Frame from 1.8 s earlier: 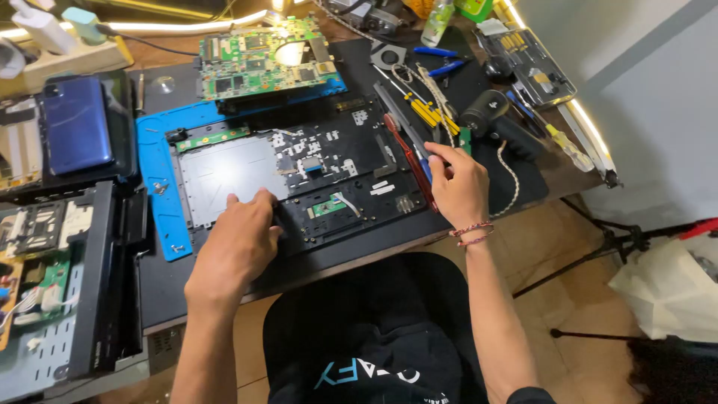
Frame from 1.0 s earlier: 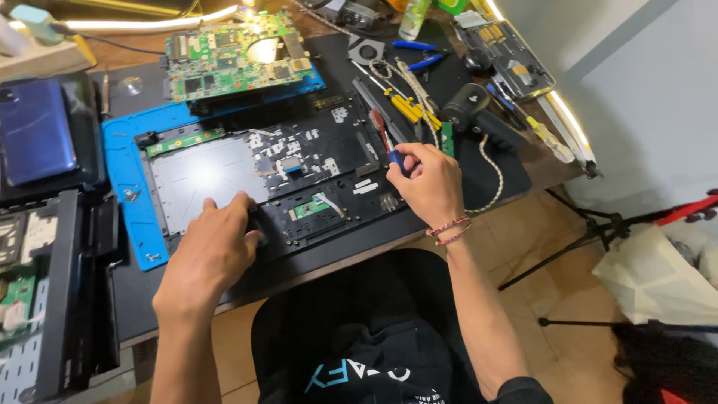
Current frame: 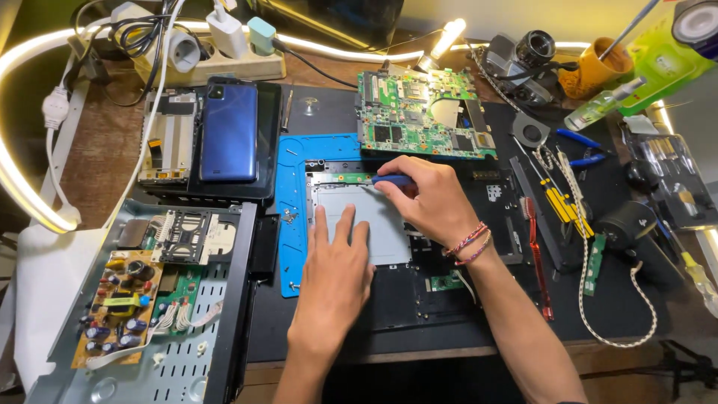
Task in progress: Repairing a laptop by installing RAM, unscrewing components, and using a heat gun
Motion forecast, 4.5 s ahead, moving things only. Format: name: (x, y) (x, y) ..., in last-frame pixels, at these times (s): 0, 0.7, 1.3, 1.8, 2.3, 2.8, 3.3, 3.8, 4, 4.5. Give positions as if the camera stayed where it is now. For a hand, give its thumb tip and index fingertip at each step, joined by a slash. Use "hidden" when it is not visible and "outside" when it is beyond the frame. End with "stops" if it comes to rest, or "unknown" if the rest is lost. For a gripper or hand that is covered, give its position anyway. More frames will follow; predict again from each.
blue-handled screwdriver: (388, 181) (391, 160) (461, 168) (486, 151) (592, 194) (709, 253) (646, 236) (461, 136) (441, 134) (435, 144)
green laptop motherboard: (424, 112) (424, 112) (424, 112) (433, 106) (512, 138) (635, 188) (638, 191) (618, 190) stops
small clear green spray bottle: (600, 105) (600, 105) (600, 105) (600, 105) (600, 105) (600, 105) (617, 116) (599, 111) stops
left hand: (364, 264)/(363, 232) (370, 264)/(364, 228) (372, 263)/(367, 228) (378, 267)/(371, 228) (378, 264)/(364, 226) (358, 265)/(345, 222) (377, 264)/(364, 224) (381, 265)/(374, 228) stops
right hand: (379, 184)/(382, 179) (379, 165)/(380, 156) (449, 177)/(453, 170) (464, 133)/(477, 168) (571, 176)/(568, 200) (693, 231)/(683, 250) (620, 219)/(607, 245) (433, 163)/(449, 119) (434, 162)/(431, 112) (433, 158)/(416, 121)

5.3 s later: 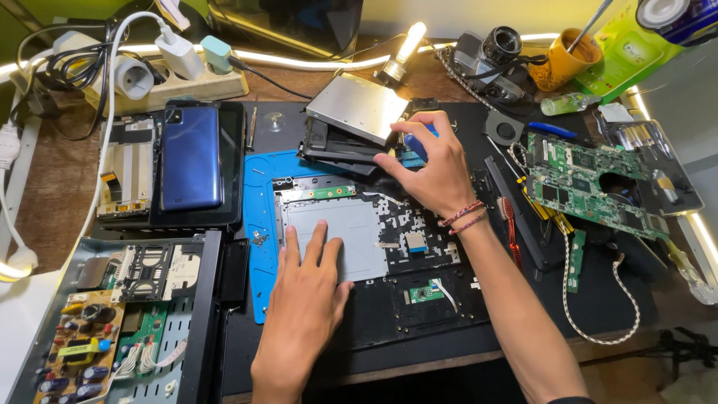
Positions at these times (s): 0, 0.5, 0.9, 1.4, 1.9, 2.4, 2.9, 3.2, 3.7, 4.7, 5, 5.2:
blue-handled screwdriver: (414, 143) (391, 141) (342, 163) (337, 167) (331, 174) hidden hidden hidden hidden (274, 200) stops
black plastic laptop covers: (341, 147) (313, 138) stops
right hand: (380, 158)/(393, 130) (382, 144)/(370, 145) (330, 170)/(333, 167) (323, 175)/(327, 172) (334, 182)/(328, 178) (337, 181)/(323, 185) (306, 181)/(324, 158) (303, 181)/(319, 152) (321, 170)/(303, 163) (336, 190)/(336, 193) (336, 191)/(338, 186) (335, 192)/(334, 184)

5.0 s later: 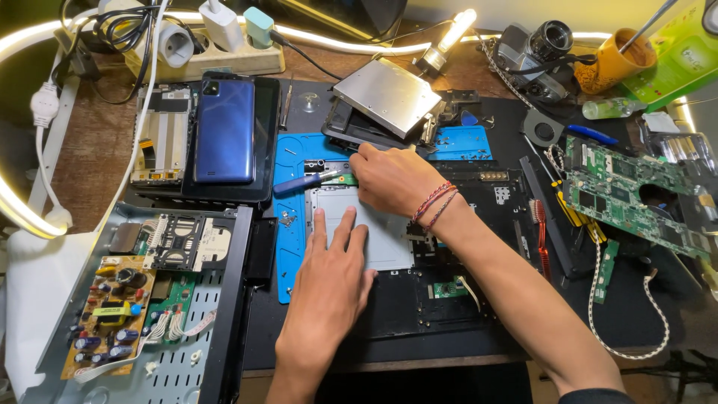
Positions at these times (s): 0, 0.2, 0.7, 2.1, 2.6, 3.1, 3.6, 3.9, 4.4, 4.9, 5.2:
blue-handled screwdriver: (306, 182) (306, 182) (306, 182) (320, 135) (321, 150) (323, 154) hidden hidden hidden hidden hidden
right hand: (367, 179)/(369, 174) (365, 180)/(365, 172) (492, 137)/(491, 137) (314, 149)/(320, 142) (314, 163)/(317, 152) (314, 160)/(328, 155) (290, 175)/(309, 162) (307, 174)/(314, 166) (308, 168)/(317, 165) (306, 165)/(308, 159) (295, 171)/(314, 150)

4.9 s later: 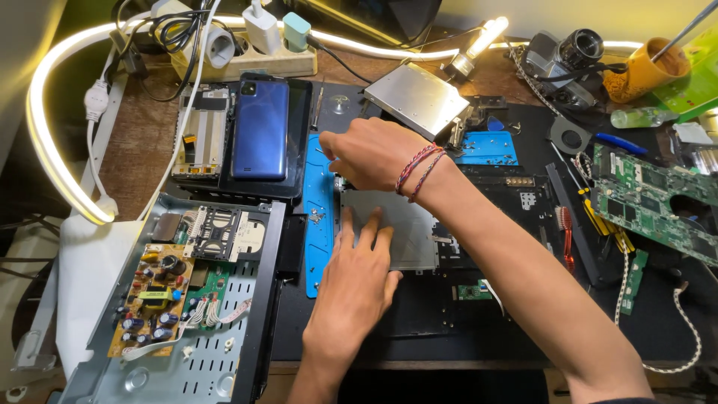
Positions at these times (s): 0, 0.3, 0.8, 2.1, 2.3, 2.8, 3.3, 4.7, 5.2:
blue-handled screwdriver: hidden hidden hidden (336, 173) (340, 170) (351, 165) (362, 159) (549, 156) (555, 156)
right hand: (339, 163)/(341, 157) (328, 168)/(346, 149) (347, 160)/(334, 148) (335, 167)/(341, 155) (355, 175)/(327, 168) (329, 178)/(344, 155) (371, 162)/(354, 160) (531, 142)/(531, 163) (537, 139)/(536, 157)

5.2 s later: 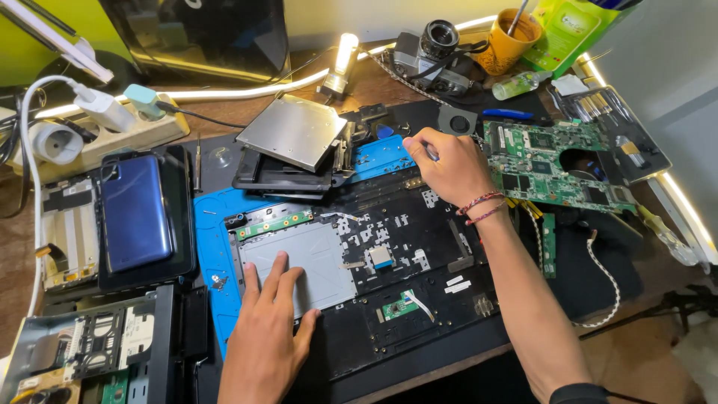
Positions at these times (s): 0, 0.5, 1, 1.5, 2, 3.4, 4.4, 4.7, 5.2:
blue-handled screwdriver: (431, 153) (304, 220) (289, 209) (318, 223) hidden (371, 216) (395, 235) stops
narrow green circuit board with ribbon cable: (275, 223) (281, 221) (279, 225) (302, 230) (308, 249) (327, 244) (337, 243) (329, 257) (323, 260)
left hand: (315, 312)/(300, 274) (306, 313)/(293, 278) (304, 311)/(289, 283) (297, 297)/(283, 274) (290, 268)/(284, 253) (313, 268)/(305, 256) (316, 273)/(309, 250) (326, 273)/(324, 254) (311, 271)/(317, 269)
right hand: (407, 142)/(417, 157) (302, 236)/(297, 219) (289, 219)/(295, 214) (311, 223)/(314, 216) (325, 238)/(321, 236) (377, 221)/(371, 217) (355, 243)/(355, 220) (332, 279)/(326, 218) (327, 268)/(321, 203)

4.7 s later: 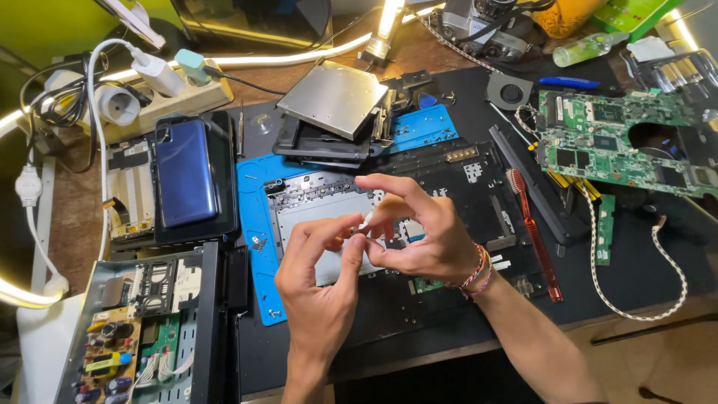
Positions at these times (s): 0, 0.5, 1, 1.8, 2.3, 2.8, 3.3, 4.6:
narrow green circuit board with ribbon cable: (363, 226) (356, 230) (360, 210) (351, 222) (353, 225) (349, 223) (348, 221) (355, 216)
left hand: (361, 238)/(360, 218) (346, 235)/(351, 233) (337, 249)/(352, 231) (346, 232)/(341, 226) (343, 234)/(346, 236) (346, 231)/(340, 223) (343, 231)/(338, 232) (346, 237)/(346, 232)
right hand: (366, 245)/(363, 182) (361, 234)/(358, 168) (360, 230)/(351, 187) (353, 229)/(357, 232) stops

